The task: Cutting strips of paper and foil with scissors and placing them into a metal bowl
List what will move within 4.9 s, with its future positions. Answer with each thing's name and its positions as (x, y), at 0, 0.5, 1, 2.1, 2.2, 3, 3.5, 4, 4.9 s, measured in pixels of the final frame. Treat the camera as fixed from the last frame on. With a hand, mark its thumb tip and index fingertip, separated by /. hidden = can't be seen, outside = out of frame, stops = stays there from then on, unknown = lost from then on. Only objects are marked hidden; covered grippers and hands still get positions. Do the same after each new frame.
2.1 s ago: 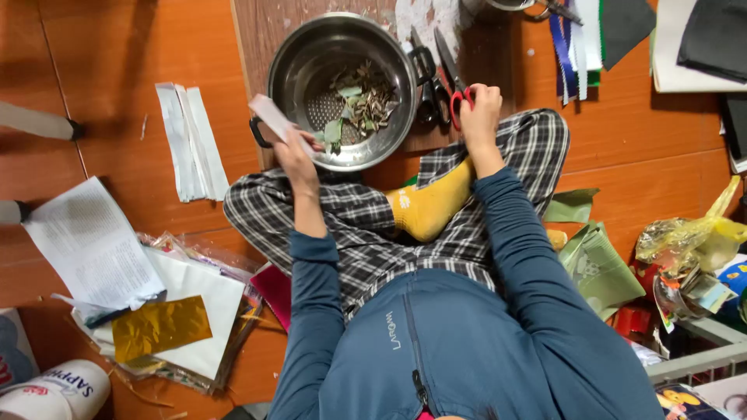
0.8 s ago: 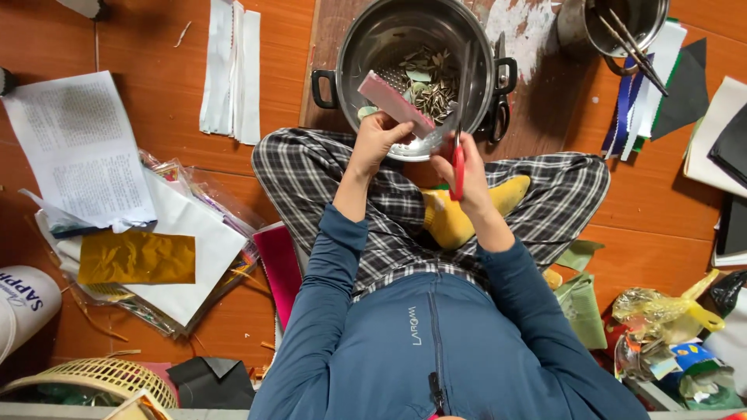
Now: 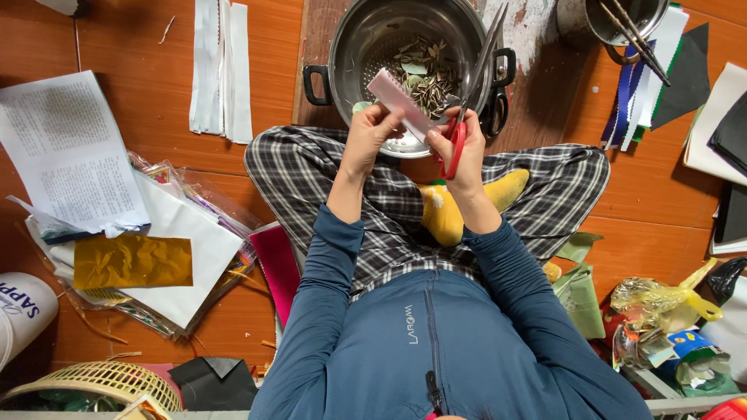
red-handled scissors: (466, 107) (465, 107) (440, 131) (438, 160) (439, 161) (443, 172) (468, 167) (463, 168) (449, 165)
folded pale pink paper strip: (403, 105) (402, 105) (365, 71) (421, 127) (426, 130) (421, 141) (434, 147) (428, 139) (412, 124)
left hand: (404, 110)/(402, 115) (397, 108)/(399, 111) (378, 94)/(348, 61) (443, 149)/(431, 147) (448, 152)/(436, 149) (447, 149)/(427, 144) (456, 150)/(444, 141) (448, 135)/(434, 128) (445, 148)/(412, 125)
right hand: (429, 131)/(450, 113) (428, 130)/(451, 111) (426, 155)/(425, 142) (422, 189)/(424, 177) (429, 191)/(427, 180) (429, 207)/(423, 191) (438, 203)/(440, 178) (440, 204)/(436, 190) (433, 202)/(431, 189)

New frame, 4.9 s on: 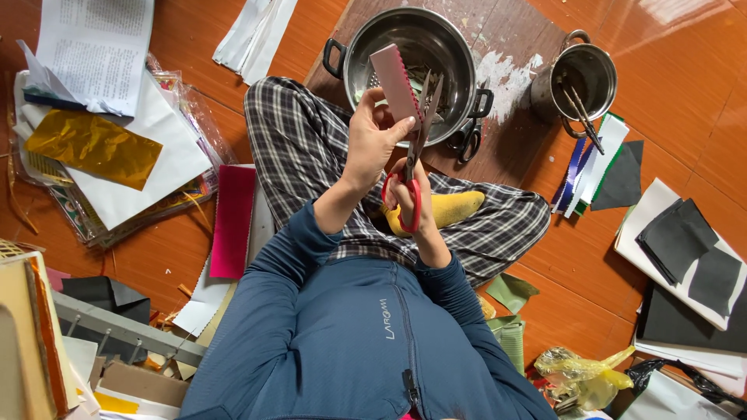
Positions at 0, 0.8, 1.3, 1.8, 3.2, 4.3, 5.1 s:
red-handled scissors: (414, 152) (413, 160) stops
folded pale pink paper strip: (396, 89) (413, 100) (417, 103) (422, 110) (417, 109) (414, 135) (414, 131)
left hand: (415, 118)/(395, 92) (415, 133)/(402, 98) (412, 140)/(403, 97) (407, 148)/(406, 100) (408, 123)/(413, 110) (416, 125)/(408, 128) (419, 123)/(413, 128)

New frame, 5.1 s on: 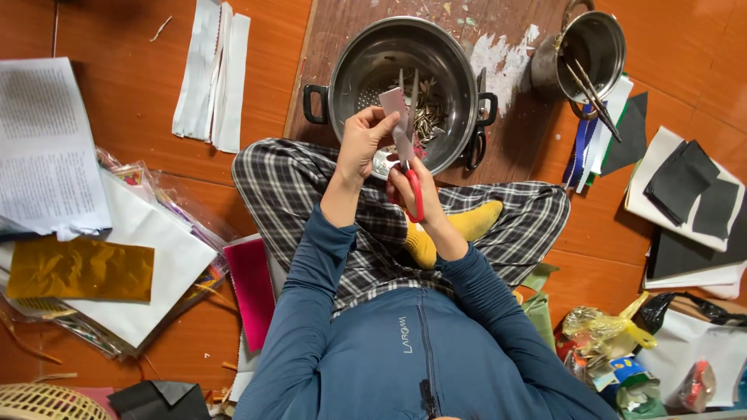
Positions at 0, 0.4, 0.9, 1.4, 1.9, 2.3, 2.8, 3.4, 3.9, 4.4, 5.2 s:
red-handled scissors: (409, 152) (405, 150) (405, 161) (411, 157) (411, 161) (413, 153) (415, 155) (426, 173) (433, 176) (430, 168) (426, 160)
folded pale pink paper strip: (398, 121) (399, 121) (392, 131) (395, 143) (396, 147) (402, 149) (409, 151) (385, 153) (404, 145) (405, 140) (406, 126)
left hand: (401, 112)/(396, 118) (397, 106)/(396, 118) (399, 111)/(394, 115) (404, 125)/(399, 126) (399, 126)/(395, 126) (407, 124)/(400, 125) (411, 128)/(404, 130) (407, 146)/(411, 141) (403, 150)/(404, 145) (409, 143)/(403, 144) (411, 122)/(407, 120)
right hand: (392, 171)/(388, 158) (392, 174)/(387, 162) (395, 185)/(390, 176) (403, 184)/(397, 176) (406, 187)/(401, 177) (402, 188)/(397, 174) (401, 186)/(400, 176) (425, 196)/(424, 187) (431, 198)/(429, 183) (429, 193)/(428, 183) (424, 175)/(411, 171)

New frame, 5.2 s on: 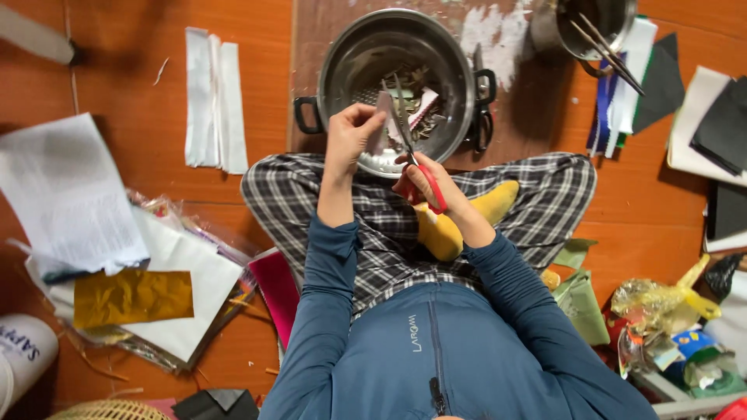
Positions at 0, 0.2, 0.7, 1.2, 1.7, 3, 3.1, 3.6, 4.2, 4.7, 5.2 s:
red-handled scissors: (410, 152) (400, 148) (401, 146) (401, 148) (402, 147) (402, 147) (402, 146) (412, 135) (436, 102) stops
folded pale pink paper strip: (384, 120) (380, 123) (383, 126) (382, 126) (385, 132) (383, 130) (383, 129) (380, 127) (394, 142) stops
left hand: (389, 116)/(384, 114) (390, 115)/(385, 116) (393, 122)/(389, 123) (388, 119)/(385, 122) (393, 129)/(388, 131) (389, 123)/(386, 124) (393, 122)/(389, 122) (390, 119)/(384, 112) (403, 134)/(406, 122) (403, 128)/(405, 128) (403, 124)/(405, 127)
right hand: (409, 167)/(397, 164) (394, 176)/(386, 165) (393, 168)/(390, 162) (393, 171)/(387, 164) (395, 172)/(389, 162) (395, 169)/(391, 165) (394, 168)/(391, 164) (401, 157)/(397, 153) (403, 141)/(416, 116) stops

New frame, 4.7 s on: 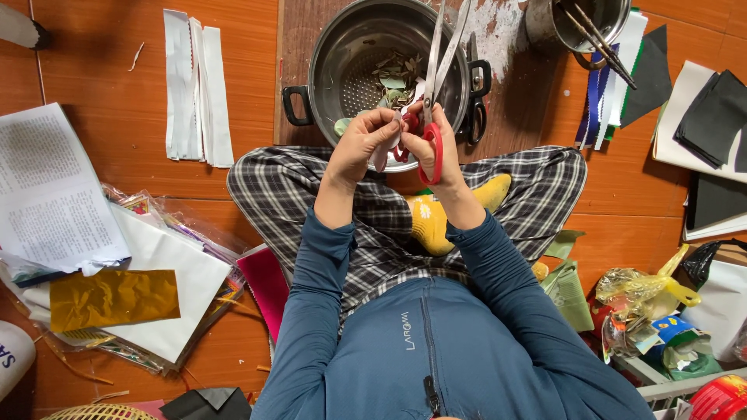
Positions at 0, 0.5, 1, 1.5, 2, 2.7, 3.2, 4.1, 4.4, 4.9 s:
red-handled scissors: (430, 99) (432, 98) (434, 98) (425, 110) (396, 144) stops
folded pale pink paper strip: (389, 140) (390, 137) (390, 131) (380, 119) stops
left hand: (401, 121)/(402, 122) (400, 117)/(402, 120) (390, 108)/(394, 109) (387, 109)/(381, 96) (381, 110)/(363, 90) (383, 111)/(368, 97) (382, 115)/(379, 119) (388, 120)/(385, 123) (382, 114)/(381, 118) (391, 116)/(388, 118)
right hand: (396, 135)/(409, 108) (395, 133)/(411, 107) (402, 132)/(417, 108) (404, 139)/(412, 121) (390, 165)/(389, 154) (390, 170)/(388, 162) (391, 173)/(384, 162) (394, 171)/(389, 159) (390, 176)/(386, 164) (393, 170)/(388, 159)

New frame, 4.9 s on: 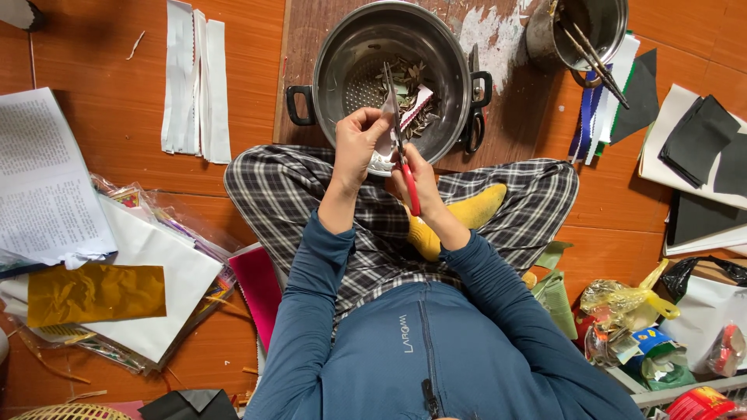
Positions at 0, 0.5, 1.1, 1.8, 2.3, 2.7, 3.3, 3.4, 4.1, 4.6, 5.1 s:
folded pale pink paper strip: (386, 119) (385, 115) (388, 125) (389, 119) (390, 123) (390, 123) (390, 120) (391, 121) (388, 100) (389, 101) (388, 109)

